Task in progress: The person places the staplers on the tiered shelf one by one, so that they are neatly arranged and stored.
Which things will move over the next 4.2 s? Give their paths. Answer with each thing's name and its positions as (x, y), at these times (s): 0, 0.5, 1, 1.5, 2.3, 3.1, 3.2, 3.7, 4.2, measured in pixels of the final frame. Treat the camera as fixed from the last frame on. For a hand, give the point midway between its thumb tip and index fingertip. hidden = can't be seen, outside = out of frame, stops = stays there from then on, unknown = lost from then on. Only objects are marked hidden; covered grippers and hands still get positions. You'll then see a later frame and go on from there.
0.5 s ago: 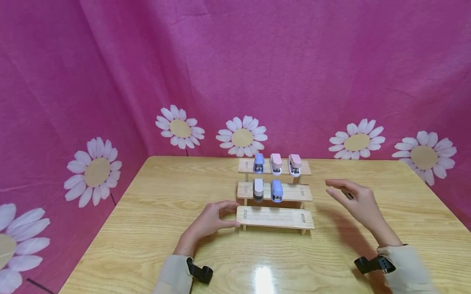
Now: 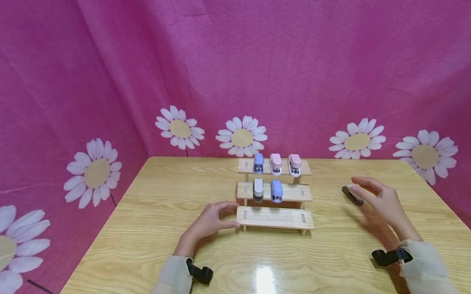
white and gray mini stapler: (353, 195) (353, 195) (354, 194) (356, 195) (349, 192) (319, 191) (315, 191) (302, 191) (297, 192)
right hand: (350, 182) (353, 183) (350, 186) (354, 190) (348, 188) (319, 188) (315, 188) (302, 188) (297, 188)

